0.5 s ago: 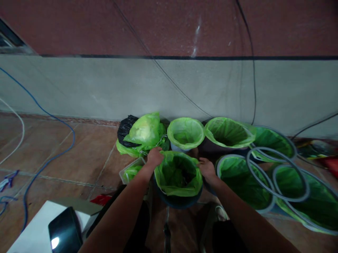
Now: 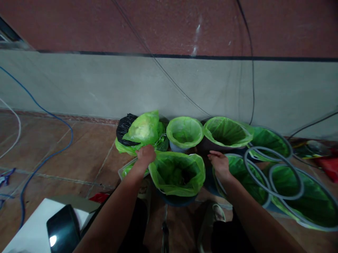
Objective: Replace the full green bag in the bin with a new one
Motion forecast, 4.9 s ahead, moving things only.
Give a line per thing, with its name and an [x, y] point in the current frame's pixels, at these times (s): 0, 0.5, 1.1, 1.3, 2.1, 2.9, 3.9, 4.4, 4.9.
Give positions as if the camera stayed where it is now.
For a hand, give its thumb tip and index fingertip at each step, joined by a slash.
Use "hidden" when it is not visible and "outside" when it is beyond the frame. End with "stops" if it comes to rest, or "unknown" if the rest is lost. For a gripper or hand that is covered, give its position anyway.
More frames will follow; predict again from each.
left hand: [152, 154]/[154, 152] [165, 155]/[163, 156] [152, 150]/[154, 148] [155, 150]/[156, 147] [168, 159]/[171, 159] [173, 153]/[173, 149] [159, 189]/[159, 193] [182, 170]/[182, 172] [185, 154]/[181, 156]
right hand: [208, 155]/[208, 153] [196, 161]/[194, 161] [201, 158]/[200, 153] [195, 158]/[198, 150] [194, 168]/[193, 170] [193, 157]/[191, 158] [196, 160]/[193, 161] [195, 156]/[194, 157] [198, 148]/[199, 150]

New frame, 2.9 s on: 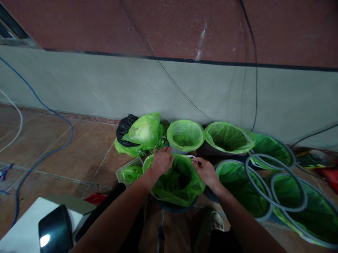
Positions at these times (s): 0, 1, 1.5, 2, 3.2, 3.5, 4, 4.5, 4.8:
left hand: [173, 156]/[173, 151] [157, 192]/[157, 196] [182, 174]/[181, 176] [185, 158]/[181, 160] [188, 160]/[188, 169] [186, 168]/[187, 175] [178, 162]/[180, 169] [181, 162]/[182, 169] [181, 162]/[184, 164]
right hand: [194, 161]/[191, 162] [196, 164]/[194, 164] [196, 160]/[194, 160] [199, 152]/[200, 154] [188, 157]/[188, 164] [198, 151]/[196, 156] [191, 179]/[192, 171] [185, 170]/[185, 180] [188, 163]/[190, 172]

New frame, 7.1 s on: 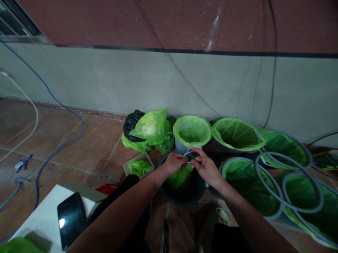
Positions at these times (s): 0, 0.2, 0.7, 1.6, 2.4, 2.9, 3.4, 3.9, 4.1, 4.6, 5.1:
left hand: [188, 161]/[188, 166] [187, 163]/[187, 167] [184, 165]/[192, 163] [192, 165]/[194, 165] [190, 162]/[191, 166] [188, 163]/[192, 166] [187, 160]/[187, 164] [184, 158]/[185, 163] [189, 159]/[190, 163] [189, 154]/[187, 163] [192, 170]/[193, 167]
right hand: [192, 161]/[191, 150] [193, 163]/[191, 152] [197, 158]/[194, 151] [192, 163]/[188, 161] [196, 162]/[194, 164] [200, 150]/[202, 159] [207, 147]/[211, 158] [204, 148]/[206, 157] [203, 148]/[205, 157] [201, 149]/[203, 158] [196, 152]/[193, 158]

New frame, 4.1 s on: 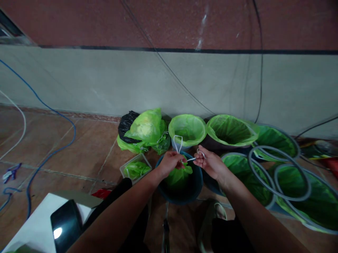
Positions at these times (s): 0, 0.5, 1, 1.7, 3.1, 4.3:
left hand: [184, 158]/[186, 162] [184, 153]/[183, 162] [188, 169]/[189, 166] [189, 164]/[188, 167] [186, 167]/[192, 167] [183, 161]/[184, 163]
right hand: [198, 146]/[200, 155] [196, 148]/[199, 156] [190, 151]/[188, 157] [186, 164]/[184, 165] [185, 165]/[184, 168] [187, 160]/[189, 164]

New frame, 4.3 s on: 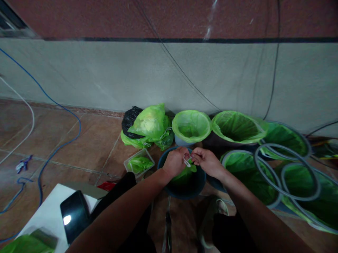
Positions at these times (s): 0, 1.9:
green drawstring trash bag: [184, 174] [155, 139]
right hand: [191, 156]/[192, 160] [163, 115]/[160, 117]

